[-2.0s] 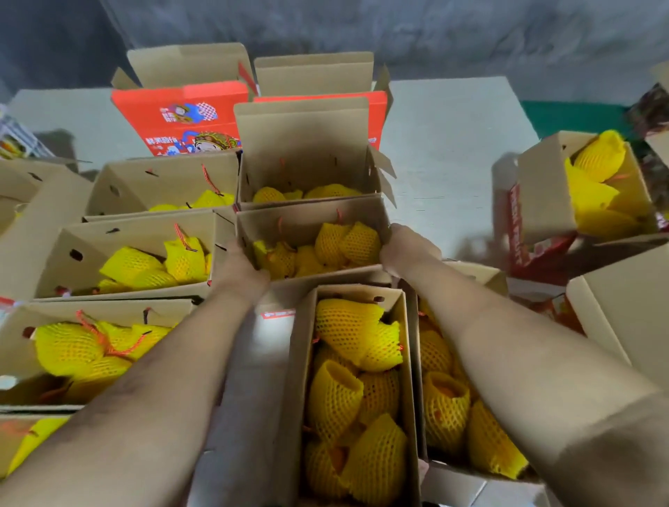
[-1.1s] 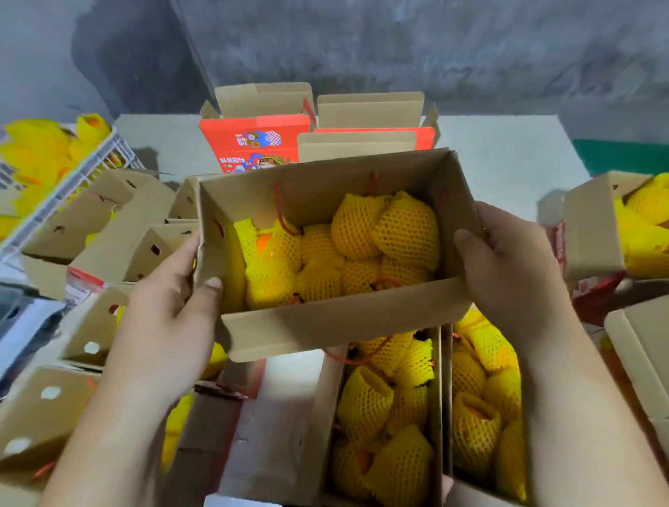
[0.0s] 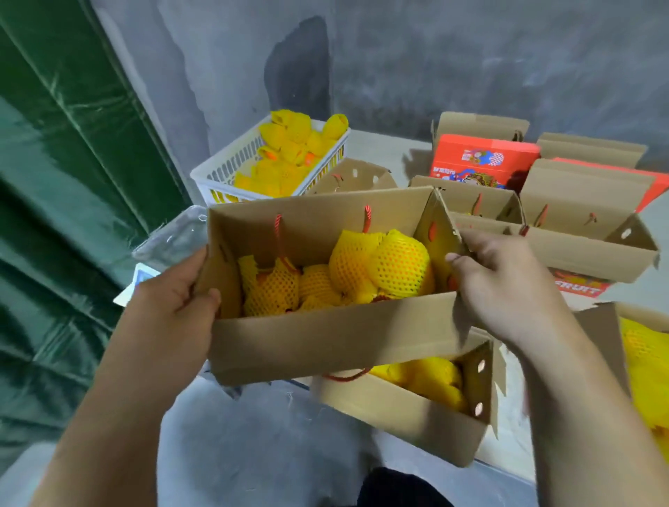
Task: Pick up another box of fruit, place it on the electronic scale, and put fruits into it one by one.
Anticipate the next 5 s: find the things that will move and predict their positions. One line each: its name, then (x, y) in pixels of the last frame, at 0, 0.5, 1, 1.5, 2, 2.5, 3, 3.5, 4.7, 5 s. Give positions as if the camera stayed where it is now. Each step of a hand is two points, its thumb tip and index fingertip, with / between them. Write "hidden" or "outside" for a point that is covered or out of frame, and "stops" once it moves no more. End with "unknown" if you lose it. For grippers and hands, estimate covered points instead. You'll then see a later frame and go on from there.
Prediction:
open cardboard fruit box: (334, 284) (250, 231) (201, 222) (202, 231) (206, 227) stops
left hand: (211, 291)/(238, 235) (134, 221)/(154, 175) (108, 188)/(122, 163) (117, 179)/(130, 176) (65, 234)/(72, 225) (35, 266)/(43, 261) (37, 283)/(46, 278) (46, 279)/(54, 273) (169, 137)/(175, 136) (242, 154)/(250, 157)
right hand: (448, 253)/(434, 242) (310, 186)/(311, 195) (230, 203)/(216, 186) (208, 214)/(225, 212) (94, 268)/(130, 241) (62, 302)/(76, 287) (48, 315)/(60, 300) (63, 306)/(81, 285) (217, 169)/(211, 179) (278, 174)/(283, 166)

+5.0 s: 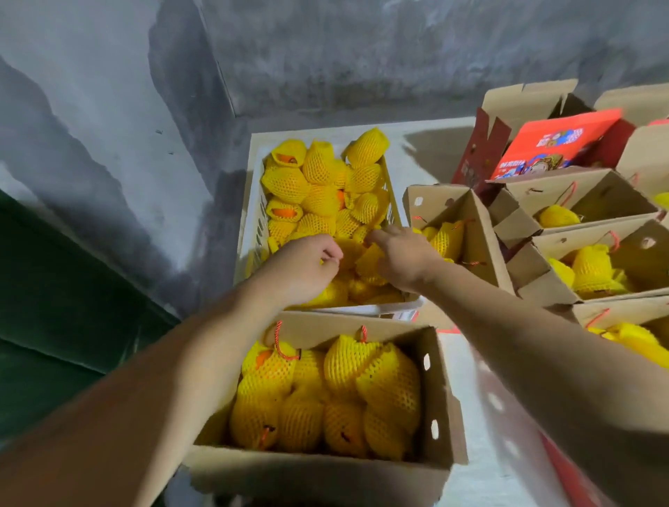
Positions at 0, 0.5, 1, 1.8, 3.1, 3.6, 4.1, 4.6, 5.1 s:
orange in yellow foam net: hidden hidden hidden (303, 262) (276, 341) (240, 404) (244, 395) (269, 390) (269, 390)
orange in yellow foam net: hidden hidden hidden (368, 262) (340, 327) (331, 433) outside outside (238, 462)
left hand: (335, 259)/(343, 256) (326, 278)/(323, 247) (316, 276)/(325, 257) (318, 290)/(313, 255) (250, 320)/(290, 309) (180, 481)/(231, 410) (158, 434)/(215, 395) outside outside/(175, 501)
right hand: (379, 259)/(368, 239) (386, 272)/(372, 249) (385, 287)/(365, 258) (380, 277)/(356, 245) (329, 320)/(324, 324) (323, 466)/(285, 428) outside outside outside/(209, 498)

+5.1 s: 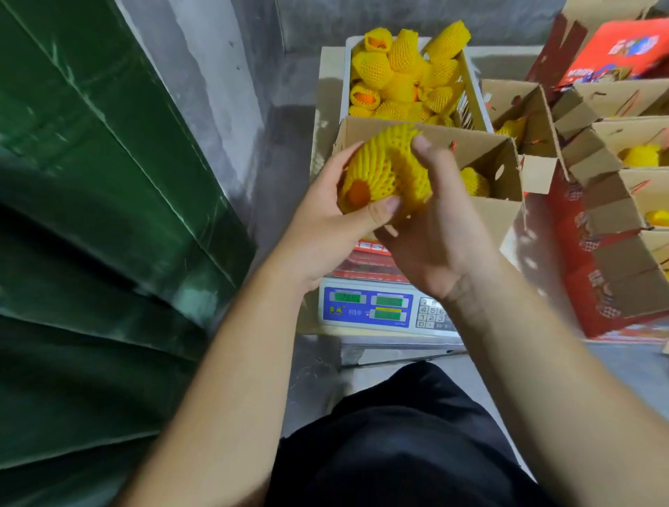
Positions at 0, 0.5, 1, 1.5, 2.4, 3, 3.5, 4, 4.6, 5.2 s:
orange in yellow foam net: (385, 172) (385, 187) (410, 188) (430, 174) stops
orange in yellow foam net: (372, 69) (372, 69) (372, 69) (372, 69) (372, 69) (372, 69) (372, 69) (372, 69) (367, 80) (372, 92)
left hand: (395, 203)/(368, 153) (399, 217)/(367, 167) (387, 212)/(380, 165) (358, 196)/(369, 169) (348, 209)/(360, 186) (403, 144)/(422, 123) (422, 79)/(436, 67) (378, 90)/(388, 62) (380, 97)/(382, 73) (373, 103)/(384, 84)
right hand: (407, 149)/(389, 153) (405, 182)/(370, 185) (409, 192)/(400, 182) (433, 164)/(470, 113) (408, 218)/(404, 201) (426, 165)/(424, 136) (466, 85)/(463, 71) (419, 84)/(427, 56) (395, 79)/(414, 60) (396, 71)/(417, 58)

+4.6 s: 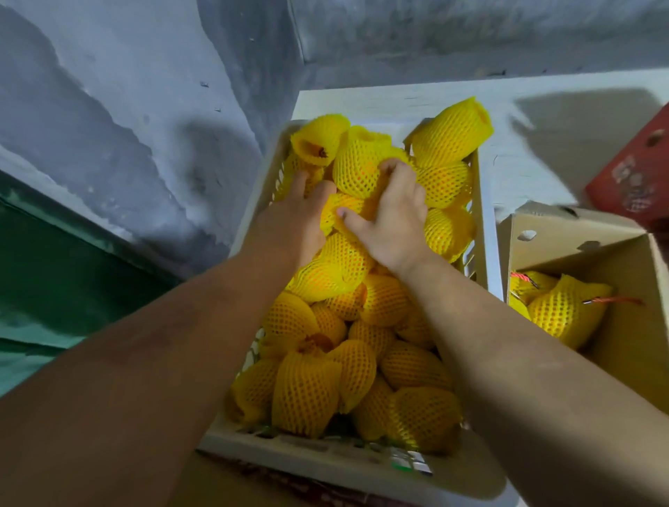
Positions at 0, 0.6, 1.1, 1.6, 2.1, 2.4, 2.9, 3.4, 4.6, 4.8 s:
orange in yellow foam net: (300, 204) (309, 223) (300, 229) (198, 489) outside outside stops
orange in yellow foam net: (362, 163) (373, 176) (363, 193) (175, 450) outside hidden outside outside outside outside
left hand: (321, 231)/(327, 191) (310, 243)/(332, 206) (329, 252)/(293, 217) unknown
right hand: (341, 210)/(383, 168) (342, 197)/(390, 161) (328, 228)/(365, 181) unknown

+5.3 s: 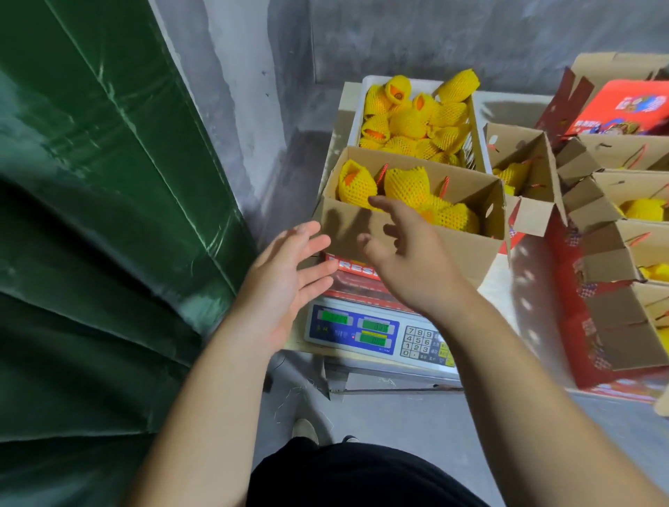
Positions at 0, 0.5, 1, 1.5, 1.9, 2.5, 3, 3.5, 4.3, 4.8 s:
orange in yellow foam net: hidden hidden hidden hidden hidden hidden (414, 169) (438, 135) (438, 214) (439, 225)
orange in yellow foam net: hidden hidden hidden hidden hidden hidden (388, 153) (404, 135) (328, 176) (342, 208)
left hand: (301, 227)/(318, 224) (320, 253)/(333, 242) (323, 247)/(340, 241) (324, 204)/(347, 207) (353, 163)/(365, 154) (382, 150)/(391, 147) (364, 178)/(373, 158) (408, 145)/(398, 126) (349, 178)/(326, 157) (358, 212)/(321, 165)
right hand: (360, 235)/(369, 197) (349, 259)/(350, 224) (335, 255)/(338, 229) (367, 216)/(367, 198) (385, 246)/(377, 234) (441, 154)/(437, 145) (425, 180)/(419, 157) (433, 158)/(433, 118) (406, 214)/(432, 201) (335, 263)/(382, 175)

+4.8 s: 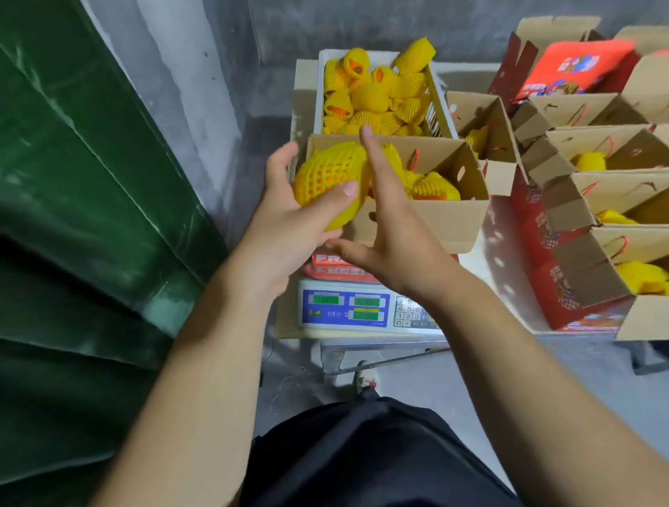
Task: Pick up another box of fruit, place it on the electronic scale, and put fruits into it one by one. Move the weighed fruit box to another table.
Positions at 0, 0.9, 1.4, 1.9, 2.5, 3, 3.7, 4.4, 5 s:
open cardboard fruit box: (395, 204) (395, 204) (395, 204) (395, 204) (395, 204) (395, 204) (383, 210) (533, 239) outside
orange in yellow foam net: hidden hidden hidden hidden hidden hidden (396, 207) (550, 244) outside
orange in yellow foam net: (389, 164) (389, 164) (389, 164) (389, 164) (389, 164) (389, 164) (383, 170) (546, 184) outside
orange in yellow foam net: (331, 171) (331, 171) (331, 171) (331, 171) (331, 171) (331, 171) (329, 176) (478, 167) outside
orange in yellow foam net: (434, 189) (434, 189) (434, 189) (434, 189) (434, 189) (434, 189) (441, 183) (633, 244) outside
orange in yellow foam net: (332, 183) (358, 192) (372, 162) hidden hidden hidden (350, 197) (479, 215) outside
left hand: (356, 182)/(306, 139) (344, 199)/(333, 176) (317, 185)/(300, 141) (307, 204)/(311, 181) (306, 207)/(311, 185) (316, 199)/(321, 179) (313, 191)/(323, 190) (462, 167)/(451, 180) outside
right hand: (333, 240)/(370, 144) (370, 193)/(359, 177) (350, 162)/(366, 153) (318, 214)/(329, 173) (324, 214)/(330, 165) (328, 213)/(331, 172) (468, 193)/(465, 193) outside outside

